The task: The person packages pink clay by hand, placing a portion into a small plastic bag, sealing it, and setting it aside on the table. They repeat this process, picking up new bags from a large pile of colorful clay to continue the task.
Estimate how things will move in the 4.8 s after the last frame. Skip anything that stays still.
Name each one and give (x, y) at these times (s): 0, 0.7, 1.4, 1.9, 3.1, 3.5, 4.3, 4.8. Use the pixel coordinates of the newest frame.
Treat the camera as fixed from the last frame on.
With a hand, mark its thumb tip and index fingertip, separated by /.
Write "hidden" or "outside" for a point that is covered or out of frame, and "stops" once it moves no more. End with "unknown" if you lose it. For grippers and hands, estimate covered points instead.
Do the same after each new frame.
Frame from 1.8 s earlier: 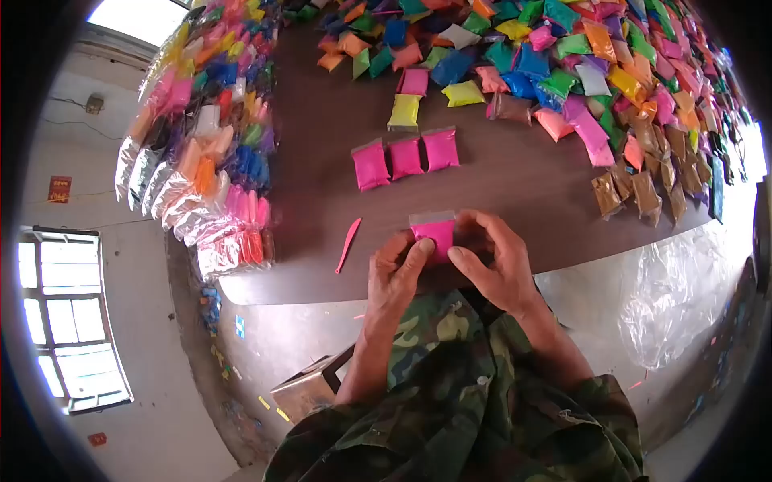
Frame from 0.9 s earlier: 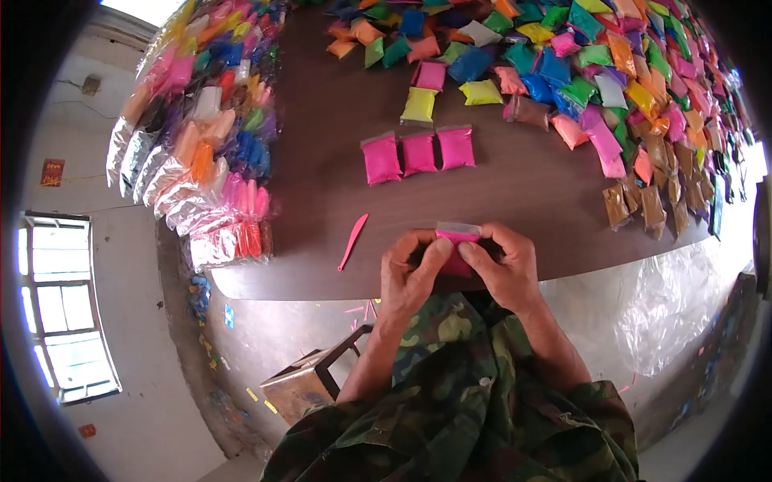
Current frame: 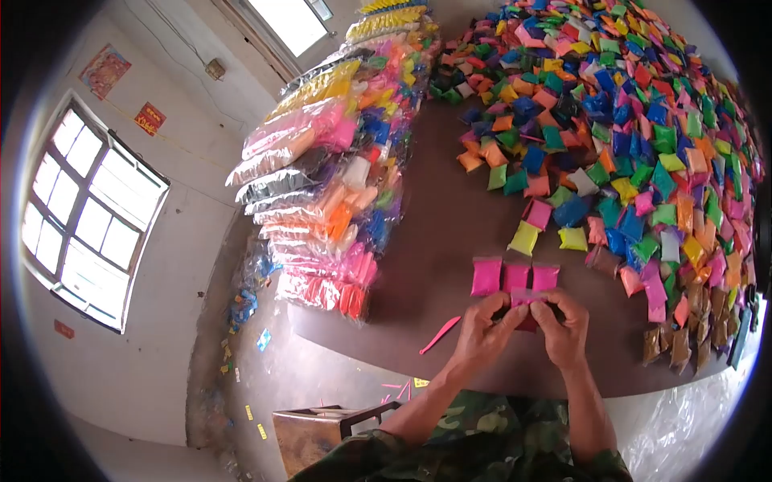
small bag of pink clay: (526, 306) (589, 199) (585, 198) (584, 199) (579, 200) (584, 201) (582, 207) (571, 216)
left hand: (522, 311)/(517, 313) (583, 210)/(576, 207) (579, 210)/(569, 209) (576, 208)/(571, 206) (574, 201)/(566, 205) (581, 199)/(573, 205) (578, 202)/(569, 206) (567, 222)/(557, 228)
right hand: (537, 305)/(535, 299) (600, 202)/(591, 196) (591, 205)/(587, 198) (589, 205)/(585, 203) (585, 207)/(578, 202) (591, 212)/(584, 207) (589, 214)/(582, 209) (581, 224)/(573, 217)

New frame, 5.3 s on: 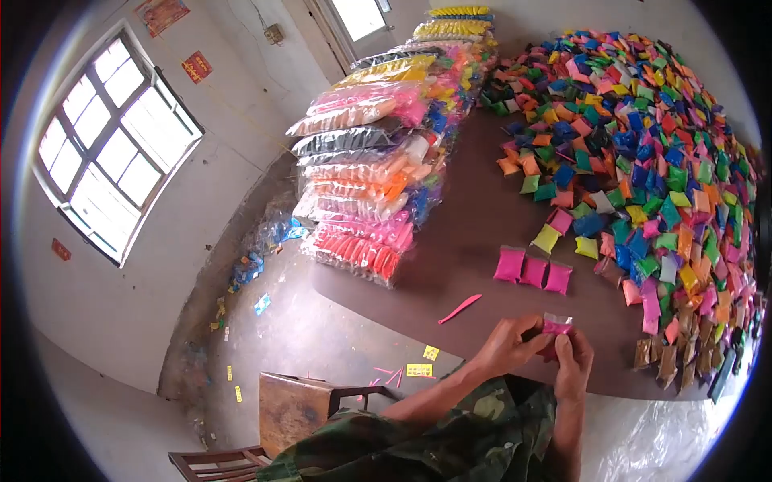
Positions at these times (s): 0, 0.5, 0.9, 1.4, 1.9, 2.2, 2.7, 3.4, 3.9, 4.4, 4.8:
small bag of pink clay: (555, 330) (541, 343) (534, 341) (543, 331) (542, 332) (543, 333) (537, 337) (532, 331) (533, 336) stops
left hand: (548, 336)/(543, 332) (528, 356)/(526, 351) (524, 354)/(522, 350) (533, 339)/(527, 339) (535, 333)/(532, 330) (538, 333)/(535, 328) (531, 332)/(529, 330) (532, 331)/(527, 331) (533, 335)/(526, 332) stops
right hand: (564, 335)/(554, 334) (545, 350)/(542, 343) (535, 351)/(535, 340) (543, 343)/(542, 333) (542, 342)/(541, 335) (545, 342)/(542, 335) (539, 342)/(537, 341) (539, 346)/(537, 340) (534, 349)/(534, 344) stops

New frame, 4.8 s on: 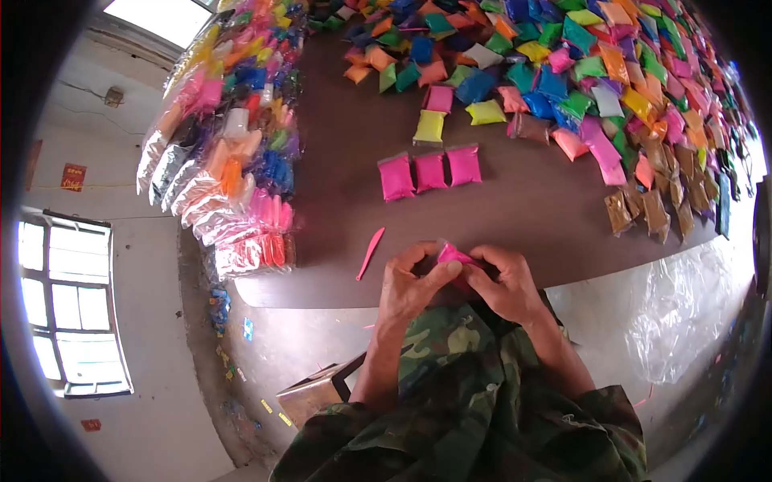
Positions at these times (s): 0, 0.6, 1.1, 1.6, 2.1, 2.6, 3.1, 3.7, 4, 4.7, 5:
left hand: (453, 260)/(450, 255) (451, 259)/(445, 255) (453, 258)/(450, 260) (451, 261)/(451, 251) (448, 267)/(445, 260) (436, 268)/(432, 266) (454, 260)/(448, 256) (448, 254)/(446, 253) (451, 259)/(443, 258) (452, 265)/(448, 257) (445, 259)/(439, 256)

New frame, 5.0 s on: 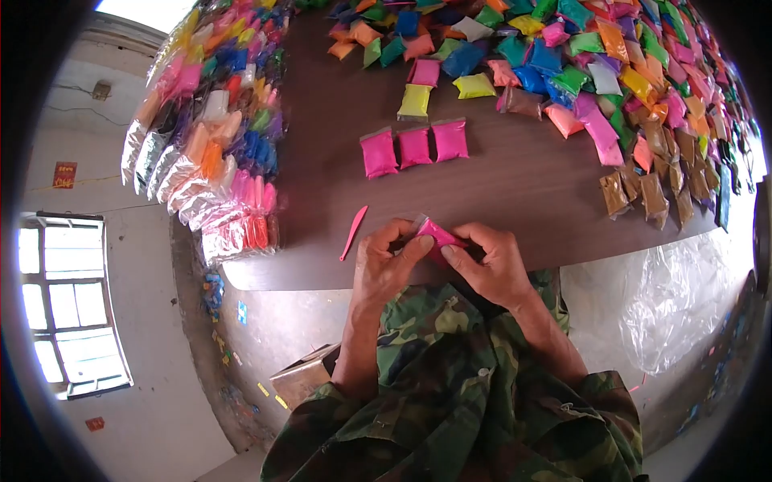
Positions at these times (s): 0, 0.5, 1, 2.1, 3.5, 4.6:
small bag of pink clay: (437, 236) (438, 232) (428, 230) (417, 145) stops
left hand: (428, 238)/(423, 236) (438, 241)/(429, 226) (425, 234)/(414, 216) (312, 232)/(309, 231) (312, 233)/(309, 232) (508, 53)/(524, 35)
right hand: (448, 249)/(447, 240) (450, 243)/(452, 233) (448, 241)/(442, 233) (418, 152)/(427, 146) (432, 157)/(441, 161) (473, 116)/(481, 130)

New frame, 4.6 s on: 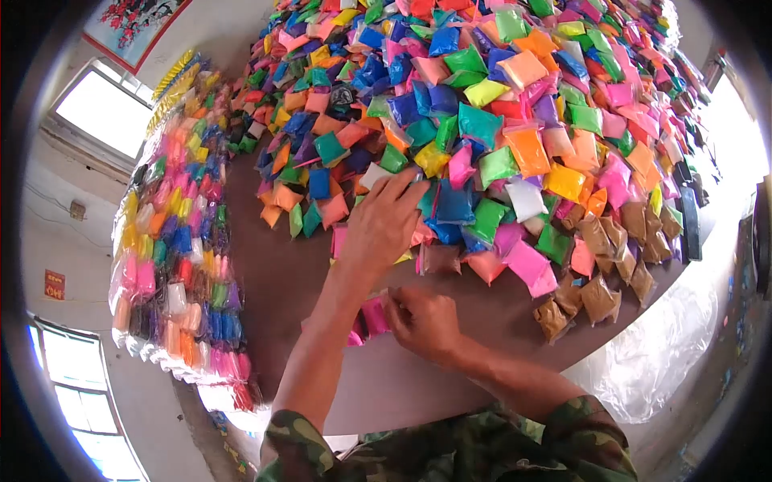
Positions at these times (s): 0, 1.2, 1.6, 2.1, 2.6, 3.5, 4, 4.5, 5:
small bag of pink clay: (431, 70) (431, 70) (431, 70) (431, 70) (398, 92) (341, 357) (359, 370) (351, 399) (359, 408)
left hand: (412, 214)/(424, 187) (425, 173)/(436, 142) (372, 138)/(359, 126) (341, 148)/(322, 125) (399, 110)/(386, 83) (331, 357)/(332, 348) (357, 369)/(343, 347) (357, 389)/(359, 384) (372, 404)/(376, 399)
right hand: (386, 301)/(398, 309) (386, 301)/(389, 296) (386, 302)/(395, 304) (385, 301)/(390, 299) (385, 302)/(388, 296) (381, 307)/(390, 310) (372, 355)/(370, 347) (366, 395)/(359, 377) (371, 402)/(371, 391)

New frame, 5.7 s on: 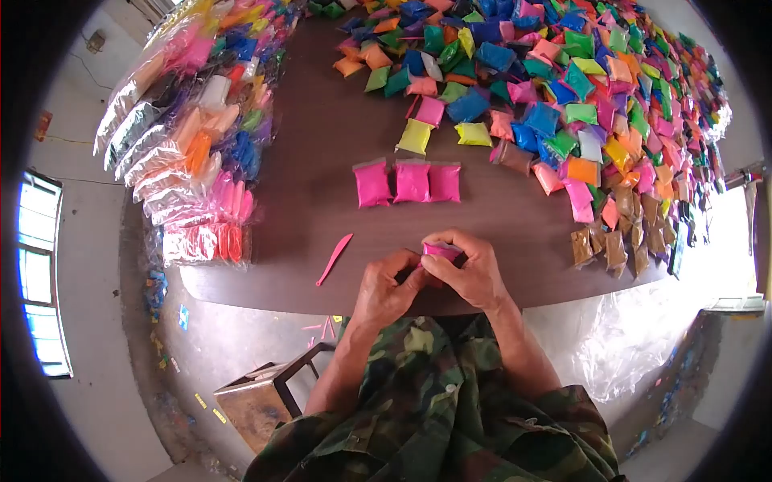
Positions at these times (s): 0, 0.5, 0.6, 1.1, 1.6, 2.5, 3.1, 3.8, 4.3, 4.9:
small bag of pink clay: (440, 254) (439, 251) (436, 251) (440, 250) (431, 247) (443, 240) (447, 239) (439, 254) (431, 240) (421, 263)
left hand: (432, 269)/(429, 268) (432, 267)/(428, 265) (432, 266)/(428, 267) (431, 263)/(428, 263) (422, 258)/(422, 262) (442, 260)/(435, 262) (448, 263)/(434, 261) (427, 251)/(424, 247) (426, 242)/(425, 243) (423, 250)/(417, 243)
right hand: (427, 254)/(429, 249) (433, 250)/(432, 242) (430, 251)/(430, 242) (437, 250)/(434, 246) (436, 254)/(432, 240) (451, 235)/(445, 236) (456, 234)/(447, 221) (442, 248)/(434, 238) (440, 252)/(434, 243) (429, 270)/(432, 263)

